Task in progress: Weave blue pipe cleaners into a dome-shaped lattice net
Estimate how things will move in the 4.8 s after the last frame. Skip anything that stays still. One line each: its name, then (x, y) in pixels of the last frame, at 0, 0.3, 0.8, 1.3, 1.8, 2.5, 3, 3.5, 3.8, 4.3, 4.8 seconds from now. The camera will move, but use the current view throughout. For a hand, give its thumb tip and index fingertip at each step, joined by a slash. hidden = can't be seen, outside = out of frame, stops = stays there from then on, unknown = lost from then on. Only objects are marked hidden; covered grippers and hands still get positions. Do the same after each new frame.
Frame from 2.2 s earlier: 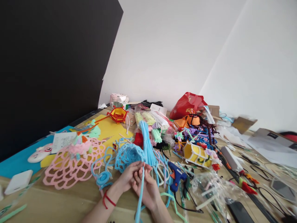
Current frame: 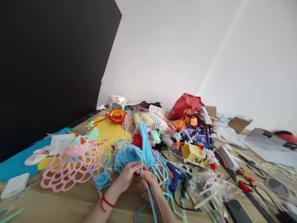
long blue pipe cleaner: (151, 198) (144, 197) (141, 193) (146, 193) (154, 195) (152, 202) (149, 201) (155, 206) (152, 196) (156, 203) (155, 205)
left hand: (144, 165)/(146, 168) (144, 164)/(146, 165) (143, 163)/(142, 164) (144, 165)/(144, 165) (146, 164)/(146, 169) (142, 163)/(140, 168) (144, 162)/(143, 167) (144, 163)/(140, 169) stops
right hand: (141, 171)/(137, 175) (141, 169)/(137, 178) (140, 171)/(136, 179) (144, 173)/(141, 178) (148, 173)/(147, 178) (142, 169)/(139, 178) (144, 171)/(144, 173) (145, 173)/(146, 178) (146, 165)/(144, 170) (142, 172)/(141, 175) (142, 169)/(141, 177)

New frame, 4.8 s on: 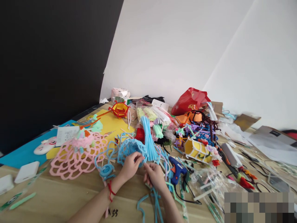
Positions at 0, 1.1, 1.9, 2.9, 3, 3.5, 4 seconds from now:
long blue pipe cleaner: (156, 197) (151, 185) (154, 200) (156, 199) (156, 204) (156, 192) (155, 192)
right hand: (144, 163)/(143, 170) (148, 159)/(143, 165) (145, 169)/(144, 174) (145, 167)/(146, 173) (145, 167)/(144, 171) (146, 164)/(145, 168) (145, 164)/(145, 169)

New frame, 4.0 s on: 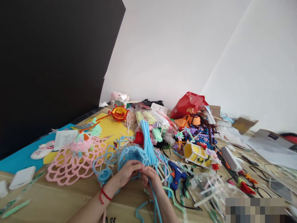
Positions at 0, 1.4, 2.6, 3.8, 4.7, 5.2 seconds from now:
long blue pipe cleaner: (155, 197) (151, 200) (151, 204) (147, 195) (152, 195) (154, 198)
left hand: (145, 167)/(142, 171) (145, 165)/(141, 170) (143, 164)/(138, 170) (142, 160)/(138, 165) (143, 164)/(140, 167) (143, 163)/(139, 166)
right hand: (144, 168)/(144, 174) (142, 171)/(144, 180) (142, 167)/(142, 174) (140, 169)/(140, 176) (144, 170)/(141, 177) (143, 167)/(142, 173)

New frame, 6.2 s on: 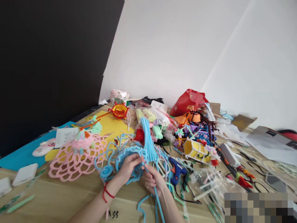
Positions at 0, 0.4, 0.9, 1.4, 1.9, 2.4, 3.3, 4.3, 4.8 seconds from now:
long blue pipe cleaner: (157, 196) (155, 200) (154, 199) (155, 206) (156, 206) (156, 208) (156, 200) (158, 185) (158, 176)
left hand: (144, 159)/(143, 161) (145, 160)/(143, 162) (143, 158)/(141, 162) (144, 158)/(140, 162) (143, 157)/(143, 161) (141, 155)/(140, 161) (143, 159)/(141, 163) (143, 163)/(143, 161) (146, 166)/(146, 161)
right hand: (147, 164)/(142, 168) (141, 168)/(144, 173) (141, 166)/(142, 172) (143, 169)/(142, 171) (147, 166)/(144, 167) (147, 169)/(140, 168) (147, 167)/(142, 170) (160, 167)/(157, 165) (169, 157)/(164, 155)

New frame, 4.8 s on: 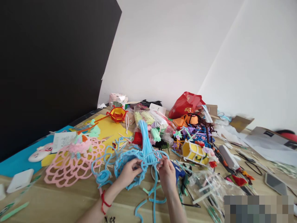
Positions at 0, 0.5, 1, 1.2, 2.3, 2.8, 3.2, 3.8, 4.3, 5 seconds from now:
blue pipe cleaner lattice dome: (130, 166) (130, 166) (132, 163) (133, 162) (130, 163) (127, 166) (130, 167) (134, 169) (133, 169) (136, 170)
long blue pipe cleaner: (156, 180) (156, 182) (154, 193) (154, 194) (157, 187) (152, 183) (133, 157) (141, 149) (143, 155) (134, 186)
left hand: (144, 170)/(144, 165) (144, 169)/(146, 167) (140, 173)/(147, 167) (141, 179)/(148, 176) (143, 180)/(146, 183) (139, 159)/(139, 162) (137, 158)/(141, 159) (145, 165)/(146, 161) (146, 166)/(144, 163) (142, 162)/(143, 158)
right hand: (166, 160)/(162, 158) (154, 164)/(150, 165) (149, 165)/(158, 153) (150, 165)/(159, 152) (147, 170)/(142, 165) (142, 171)/(140, 169) (144, 170)/(140, 175) (150, 163)/(147, 170) (151, 164)/(146, 177) (143, 168)/(142, 165)

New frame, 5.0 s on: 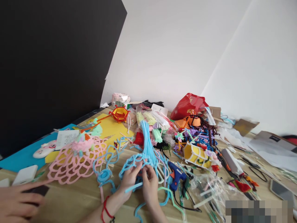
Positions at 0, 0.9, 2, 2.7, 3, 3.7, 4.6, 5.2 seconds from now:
long blue pipe cleaner: (135, 186) (163, 186) (145, 203) (139, 159) (145, 142) (155, 165) (159, 151) (164, 158)
left hand: (143, 163)/(145, 159) (134, 164)/(138, 158) (143, 164)/(145, 163) (145, 165)/(148, 165) (147, 165)/(149, 167) (145, 164)/(148, 165) (149, 169)/(149, 176) (144, 164)/(143, 173)
right hand: (144, 169)/(143, 166) (144, 172)/(146, 168) (143, 166)/(140, 175) (146, 169)/(141, 181) (152, 165)/(148, 171) (148, 170)/(145, 169) (158, 160)/(155, 164) (165, 162)/(163, 155)

